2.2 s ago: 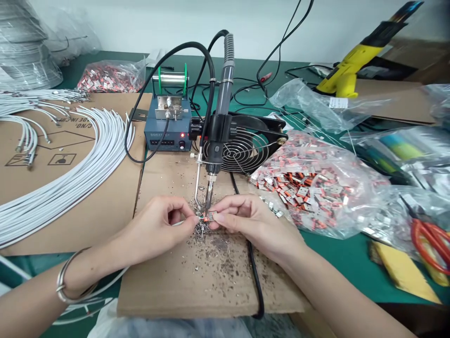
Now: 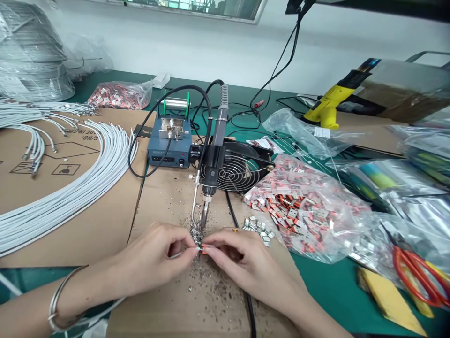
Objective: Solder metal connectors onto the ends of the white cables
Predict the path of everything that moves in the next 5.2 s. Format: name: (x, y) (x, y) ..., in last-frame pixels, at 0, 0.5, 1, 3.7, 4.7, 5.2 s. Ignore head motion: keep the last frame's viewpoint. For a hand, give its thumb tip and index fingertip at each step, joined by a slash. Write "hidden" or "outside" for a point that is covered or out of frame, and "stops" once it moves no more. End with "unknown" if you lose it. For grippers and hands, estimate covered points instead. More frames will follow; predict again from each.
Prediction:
metal connector with orange insert: (206, 250) (204, 237) (206, 237) hidden hidden hidden
left hand: (196, 248)/(190, 262) (194, 240)/(188, 252) (192, 240)/(188, 250) (65, 194)/(79, 192) (93, 192)/(89, 190) (74, 179)/(80, 188)
right hand: (207, 251)/(201, 250) (204, 242)/(202, 234) (206, 240)/(204, 235) unknown

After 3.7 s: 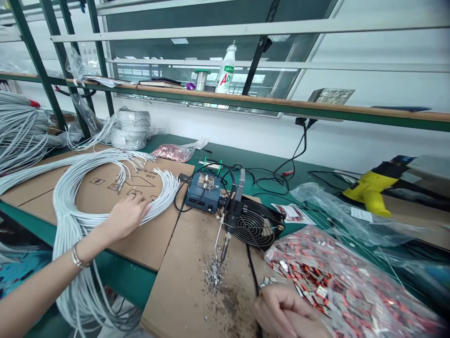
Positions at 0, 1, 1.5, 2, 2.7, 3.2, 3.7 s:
white cable: hidden hidden (149, 199) (221, 271) outside outside outside
left hand: (150, 206)/(147, 208) (157, 210)/(152, 208) (157, 199)/(150, 205) (222, 281)/(222, 292) outside outside outside

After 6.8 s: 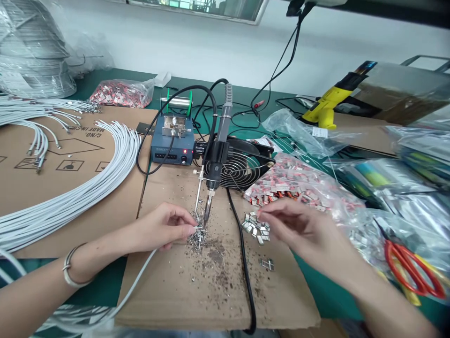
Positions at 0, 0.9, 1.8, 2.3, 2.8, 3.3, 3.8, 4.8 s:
white cable: (141, 274) (146, 269) stops
metal connector with orange insert: (259, 214) (208, 225) stops
right hand: (261, 216)/(259, 216) (207, 228)/(205, 225) stops

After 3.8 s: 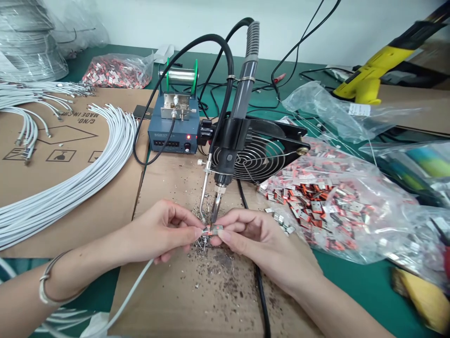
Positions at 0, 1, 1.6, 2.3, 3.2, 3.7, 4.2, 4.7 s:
white cable: (139, 279) (139, 281) (141, 283) (136, 285) (135, 289) (137, 287) (136, 288) (135, 291)
left hand: (215, 235)/(204, 237) (213, 233)/(201, 237) (207, 230)/(199, 237) (209, 232)/(201, 236) (206, 234)/(200, 239) (204, 233)/(201, 239) (201, 229)/(197, 236) (206, 233)/(200, 238)

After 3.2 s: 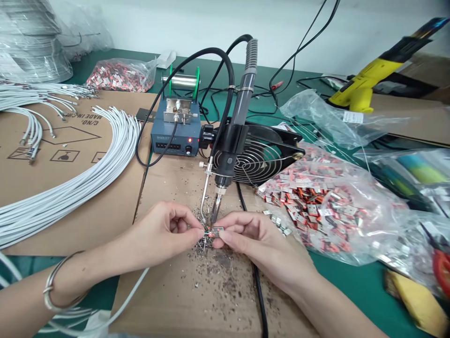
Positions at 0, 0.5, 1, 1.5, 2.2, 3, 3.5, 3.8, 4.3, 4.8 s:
metal connector with orange insert: (217, 232) (215, 231) (214, 231) (216, 235) (215, 232) outside hidden hidden hidden hidden
white cable: hidden hidden hidden hidden hidden hidden (66, 184) (44, 144) outside outside
left hand: (206, 234)/(200, 239) (205, 233)/(201, 239) (202, 230)/(197, 237) (207, 233)/(200, 238) (202, 231)/(198, 237) outside/(207, 331) (72, 183)/(70, 191) (30, 161)/(67, 170) unknown
right hand: (218, 234)/(212, 229) (215, 232)/(214, 230) (215, 233)/(212, 229) (215, 235)/(212, 232) (214, 235)/(213, 232) (256, 264)/(252, 262) unknown

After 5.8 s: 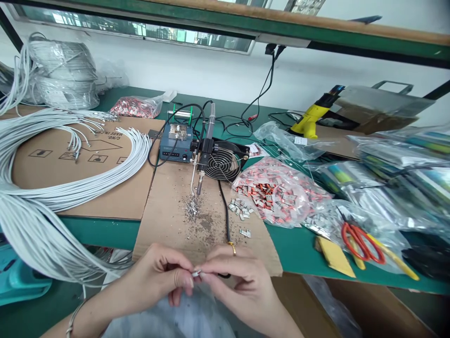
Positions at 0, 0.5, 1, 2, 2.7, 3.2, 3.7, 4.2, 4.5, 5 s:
white cable: (195, 273) (185, 263) (187, 269) (153, 257) (148, 229) (152, 222) (153, 221) (153, 221) (153, 221) (155, 218)
metal connector with orange insert: hidden hidden hidden (239, 189) (213, 209) (201, 202) (202, 199) stops
left hand: (200, 278)/(191, 295) (189, 267)/(177, 284) (194, 275)/(187, 284) (176, 237)/(168, 238) (193, 202)/(188, 209) (196, 200)/(194, 208) stops
right hand: (202, 274)/(189, 275) (188, 267)/(181, 263) (191, 263)/(192, 277) (251, 192)/(249, 193) (213, 206)/(214, 211) (198, 201)/(198, 204) (200, 198)/(201, 201) (200, 198)/(200, 201) (201, 199)/(200, 201) (204, 198)/(202, 198)

